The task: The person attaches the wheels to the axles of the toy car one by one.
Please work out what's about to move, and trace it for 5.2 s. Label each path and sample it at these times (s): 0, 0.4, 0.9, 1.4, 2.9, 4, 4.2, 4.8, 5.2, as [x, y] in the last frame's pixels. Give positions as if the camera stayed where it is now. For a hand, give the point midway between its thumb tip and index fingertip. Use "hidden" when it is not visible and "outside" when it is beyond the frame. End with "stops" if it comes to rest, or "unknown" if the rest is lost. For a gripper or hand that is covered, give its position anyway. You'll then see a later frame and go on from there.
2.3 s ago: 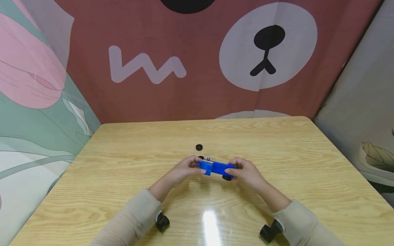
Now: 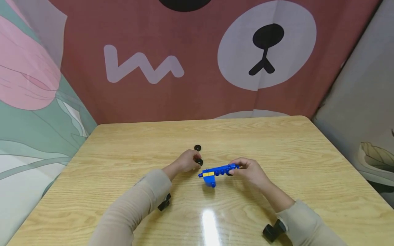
black toy wheel: [199, 161] [198, 160] [199, 156] [209, 158] [221, 164] [223, 165] stops
left hand: [202, 163] [201, 161] [203, 157] [212, 159] [224, 165] [227, 168] [228, 167] [225, 164] [224, 164]

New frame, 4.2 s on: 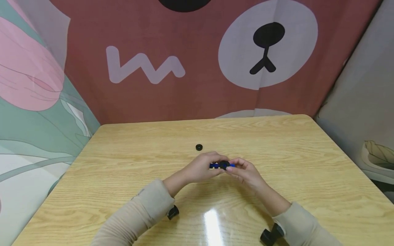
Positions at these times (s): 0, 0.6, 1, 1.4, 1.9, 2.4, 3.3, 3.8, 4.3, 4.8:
blue toy car body: [216, 166] [216, 164] [216, 165] [216, 166] [216, 167] [212, 179] [214, 169] stops
left hand: [229, 166] [226, 163] [225, 163] [225, 164] [223, 165] [223, 172] [223, 163] [224, 160] stops

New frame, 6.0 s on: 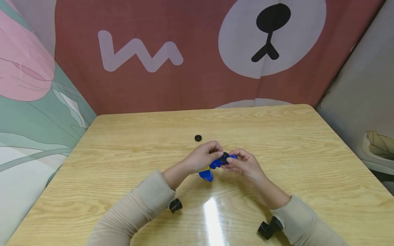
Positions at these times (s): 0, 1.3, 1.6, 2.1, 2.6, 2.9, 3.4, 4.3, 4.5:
blue toy car body: [216, 164] [215, 163] [217, 159] [217, 155] [216, 153] [218, 153] [216, 154] [219, 153] [219, 153]
black toy wheel: [225, 158] [224, 159] [227, 156] [231, 152] [228, 150] [231, 150] [229, 152] [232, 152] [232, 151]
left hand: [224, 155] [221, 159] [214, 158] [209, 157] [210, 158] [210, 157] [207, 157] [198, 142] [199, 140]
right hand: [229, 159] [231, 158] [234, 156] [238, 152] [235, 152] [233, 155] [232, 158] [235, 157] [235, 157]

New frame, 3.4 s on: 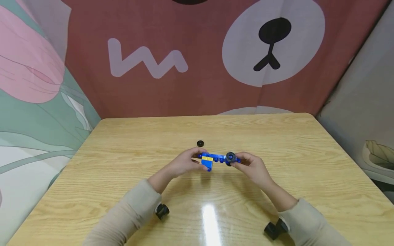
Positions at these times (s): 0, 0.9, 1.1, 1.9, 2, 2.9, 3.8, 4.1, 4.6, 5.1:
black toy wheel: [200, 143] [200, 143] [200, 143] [199, 146] [199, 147] [199, 149] [206, 154] [208, 154] [211, 155] [211, 156]
left hand: [210, 161] [200, 146] [202, 145] [203, 147] [203, 148] [204, 150] [212, 155] [213, 156] [215, 157] [216, 158]

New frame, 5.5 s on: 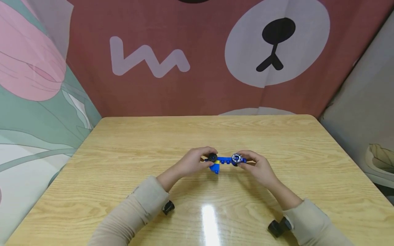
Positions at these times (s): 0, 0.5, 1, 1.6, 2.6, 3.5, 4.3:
right hand: [240, 159] [240, 159] [240, 159] [240, 162] [233, 167] [223, 159] [225, 160]

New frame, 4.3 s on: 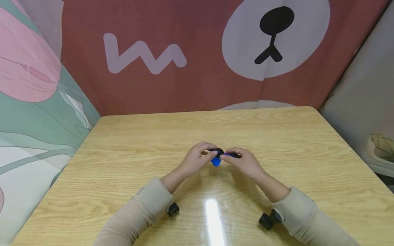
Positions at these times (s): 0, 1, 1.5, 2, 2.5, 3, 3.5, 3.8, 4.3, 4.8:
blue toy car body: [226, 156] [224, 159] [224, 160] [224, 161] [224, 158] [217, 153] [217, 156] stops
black toy wheel: [236, 154] [235, 157] [235, 158] [235, 159] [236, 155] [229, 152] stops
black toy wheel: [219, 152] [217, 156] [217, 157] [217, 157] [217, 154] [206, 148] [206, 149] [208, 148] [206, 149] hidden
left hand: [220, 151] [218, 155] [217, 157] [217, 158] [217, 154] [207, 149] [204, 152] [205, 156] stops
right hand: [224, 156] [224, 157] [223, 159] [223, 159] [223, 155] [228, 154] [232, 154] stops

